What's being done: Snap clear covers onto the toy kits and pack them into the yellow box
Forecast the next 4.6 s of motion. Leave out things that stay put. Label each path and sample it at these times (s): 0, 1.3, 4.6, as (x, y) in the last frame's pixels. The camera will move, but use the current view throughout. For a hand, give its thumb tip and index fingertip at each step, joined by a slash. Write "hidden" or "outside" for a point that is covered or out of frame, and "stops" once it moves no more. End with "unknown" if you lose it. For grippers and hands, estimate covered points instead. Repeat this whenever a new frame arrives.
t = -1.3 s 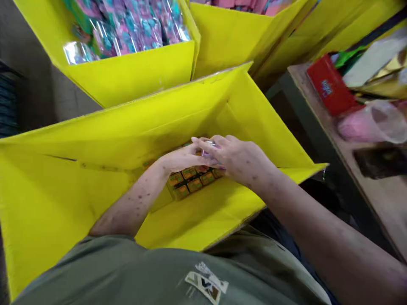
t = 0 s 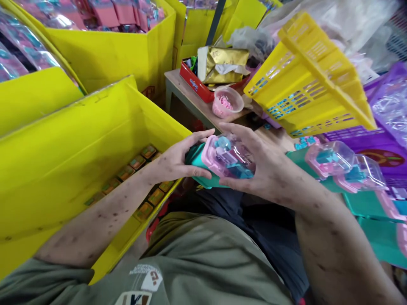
pink and teal toy kit with clear cover: (221, 159) (238, 124) hidden
pink and teal toy kit with clear cover: (323, 161) (323, 161) (338, 172)
pink and teal toy kit with clear cover: (353, 178) (353, 178) (338, 192)
left hand: (211, 182)/(219, 134) (224, 155)/(213, 106) (360, 192)/(367, 145)
right hand: (216, 181)/(216, 126) (325, 121)/(270, 100) (356, 201)/(383, 184)

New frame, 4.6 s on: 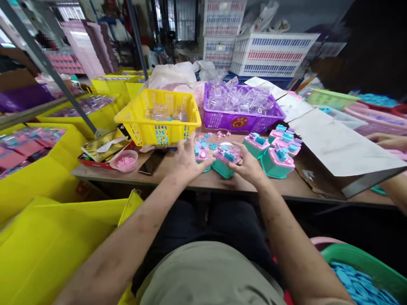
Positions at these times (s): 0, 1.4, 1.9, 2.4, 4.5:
pink and teal toy kit with clear cover: (226, 159) hidden hidden outside hidden

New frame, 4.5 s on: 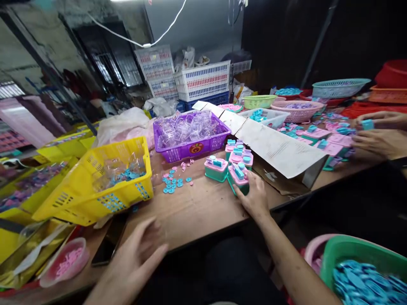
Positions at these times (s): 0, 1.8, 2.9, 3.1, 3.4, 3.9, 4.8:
pink and teal toy kit: (238, 179) (169, 209) (168, 211) (166, 211) (168, 211) (168, 211) (160, 215)
clear plastic cover: hidden hidden (196, 188) (196, 188) (197, 190) (198, 188) (177, 205)
left hand: (186, 215)/(175, 194) (174, 228)/(163, 197) (174, 229)/(164, 200) (173, 228)/(163, 201) (174, 228)/(164, 200) (175, 228)/(164, 200) (166, 231)/(153, 201)

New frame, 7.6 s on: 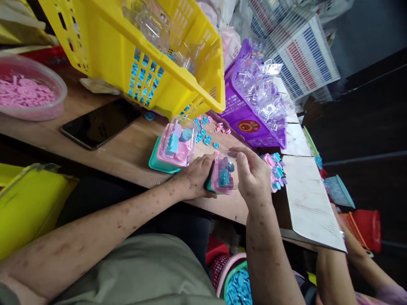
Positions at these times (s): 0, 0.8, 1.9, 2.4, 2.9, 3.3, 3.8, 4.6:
pink and teal toy kit: (221, 175) (219, 175) (223, 178) (222, 177) (201, 162) (190, 143) stops
pink and teal toy kit: (275, 178) (275, 178) (275, 178) (275, 178) (287, 180) (259, 177) (243, 163) (236, 167)
clear plastic cover: (228, 172) (228, 172) (232, 173) (230, 174) (206, 156) (196, 135) stops
left hand: (216, 198)/(222, 155) (218, 168)/(222, 156) (220, 201)/(225, 159) (218, 199)/(225, 157) (205, 166)/(228, 159) (229, 205)/(256, 188) (224, 183)/(232, 152) (223, 185)/(234, 165)
right hand: (237, 152)/(228, 151) (228, 162)/(226, 150) (230, 171)/(226, 157) (231, 170)/(225, 157) (261, 159)/(268, 148) (263, 185)/(263, 174) (258, 133)/(241, 132) (257, 96)/(278, 88)

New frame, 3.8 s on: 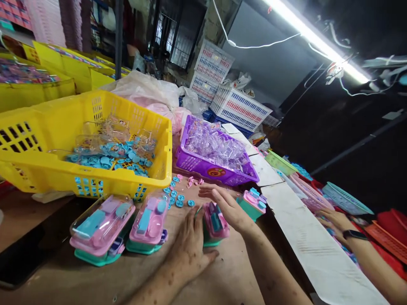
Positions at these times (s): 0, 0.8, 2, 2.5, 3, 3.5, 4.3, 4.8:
pink and teal toy kit: (215, 223) (215, 225) (214, 248) (214, 251) (215, 251) stops
clear plastic cover: hidden (213, 145) (219, 246) (217, 251) (217, 249) (217, 248) (215, 250) (215, 251)
left hand: (210, 252)/(205, 208) (207, 257)/(212, 224) (217, 281)/(210, 221) (218, 290)/(212, 228) (217, 291)/(211, 229) stops
right hand: (209, 192)/(199, 191) (207, 153)/(219, 143) (215, 251)/(211, 221) (210, 243)/(203, 220) (213, 241)/(205, 219) (208, 244)/(202, 219) (207, 247)/(198, 224) (209, 250)/(202, 225)

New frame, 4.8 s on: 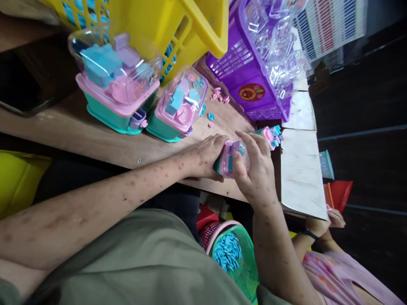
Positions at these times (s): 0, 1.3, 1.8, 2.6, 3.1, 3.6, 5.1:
pink and teal toy kit: (230, 159) (202, 127) (199, 129) (209, 134) (206, 128) stops
pink and teal toy kit: (269, 137) (270, 139) (256, 152) (249, 173) (235, 171) stops
clear plastic cover: (236, 158) (209, 119) (207, 121) (218, 128) (214, 119) stops
left hand: (220, 180)/(233, 144) (200, 138)/(227, 111) (202, 136)/(232, 100) (220, 159)/(269, 117) (215, 182)/(235, 143) (219, 189)/(239, 148) (228, 187)/(235, 149)
right hand: (234, 154)/(233, 133) (261, 136)/(271, 131) (259, 150)/(264, 141) (225, 181)/(262, 151) (308, 106)/(297, 103) (300, 57)/(300, 50) (260, 167)/(266, 145)

